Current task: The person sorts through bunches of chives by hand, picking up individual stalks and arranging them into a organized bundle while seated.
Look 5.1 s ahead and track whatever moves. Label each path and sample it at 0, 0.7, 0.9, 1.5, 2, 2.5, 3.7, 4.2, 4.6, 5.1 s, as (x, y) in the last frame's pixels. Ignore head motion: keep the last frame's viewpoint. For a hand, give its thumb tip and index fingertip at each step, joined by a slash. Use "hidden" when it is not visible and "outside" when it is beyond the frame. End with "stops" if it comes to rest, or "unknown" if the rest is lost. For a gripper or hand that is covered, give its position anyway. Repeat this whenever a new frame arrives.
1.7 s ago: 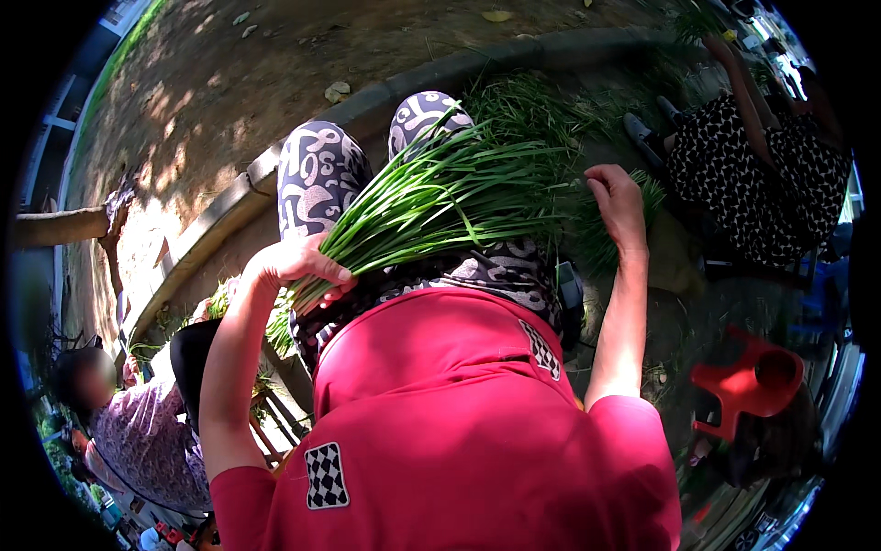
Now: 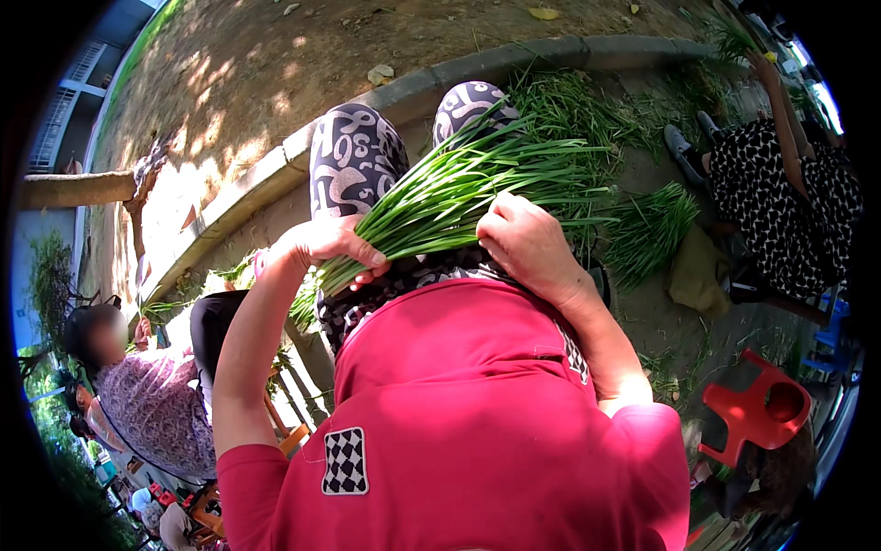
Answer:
bunch of green chives: (434, 204) (431, 218) (434, 217) (438, 217) (437, 217) (434, 214) (445, 215) stops
left hand: (384, 264)/(386, 264) (361, 285)/(363, 281) (362, 289)/(361, 284) (361, 290)/(357, 287) (364, 288)/(359, 288) (365, 286)/(356, 289) (360, 287)/(359, 287) (363, 286)/(365, 283) (362, 287)/(374, 270) (361, 286)/(377, 260)
right hand: (490, 240)/(491, 231) (622, 145)/(624, 130) (589, 138)/(587, 132) (561, 145)/(560, 135) (555, 142)/(552, 137) (542, 126)/(537, 117) (594, 126)/(593, 124) (569, 144)/(568, 140) (576, 134)/(577, 133) (611, 159)/(609, 155)

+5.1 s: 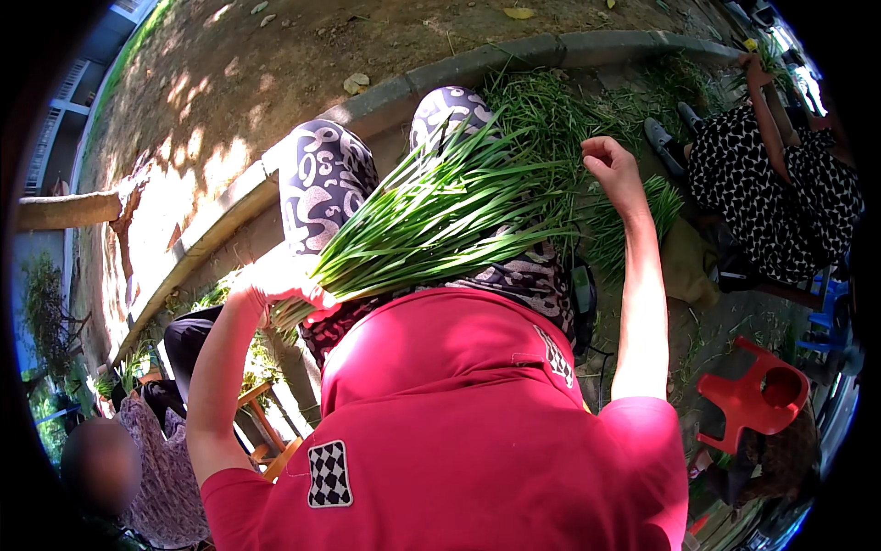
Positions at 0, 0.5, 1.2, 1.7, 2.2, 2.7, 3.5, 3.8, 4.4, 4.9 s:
bunch of green chives: (413, 229) (403, 232) (150, 189) (228, 293) (203, 238) (284, 215) (304, 200) stops
left hand: (329, 306)/(345, 278) (327, 306)/(352, 280) (170, 186)/(193, 162) (209, 265)/(211, 267) (212, 214)/(216, 213) (302, 196)/(304, 198) (302, 185)/(331, 202) (331, 222)/(326, 225) (344, 284)/(340, 261) (346, 283)/(344, 271)
right hand: (584, 156)/(583, 152) (582, 165)/(583, 152) (452, 272)/(442, 261) (461, 242)/(453, 236) (476, 140)/(470, 132) (489, 142)/(487, 130) (491, 139)/(489, 126) (492, 136)/(491, 124) (502, 134)/(501, 120) (500, 132)/(497, 119)

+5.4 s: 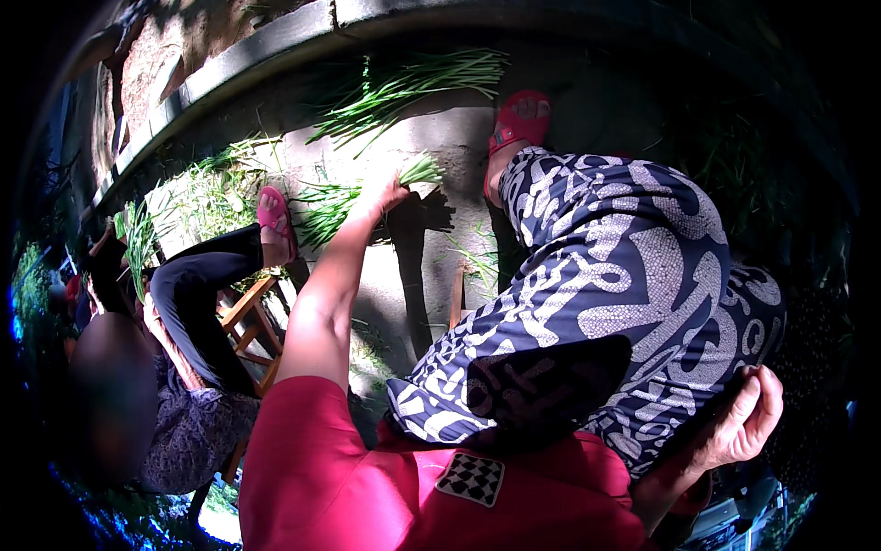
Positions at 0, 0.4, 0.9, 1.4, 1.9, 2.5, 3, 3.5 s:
bunch of green chives: (358, 204) (347, 194) (266, 282) (544, 317) (547, 301) (671, 391) (593, 441) (552, 345)
left hand: (405, 188)/(402, 176) (366, 177)/(366, 165) (365, 342)/(366, 293) (611, 412)/(608, 404) (587, 491)/(648, 483) (615, 475)/(628, 417) (657, 494)/(674, 435) (655, 476)/(662, 399)
right hand: (753, 383)/(765, 371) (750, 372)/(762, 359) (734, 358)/(742, 350) (597, 492)/(672, 378) (589, 426)/(614, 376) (632, 481)/(602, 459) (676, 438)/(614, 394) (586, 458)/(602, 380)

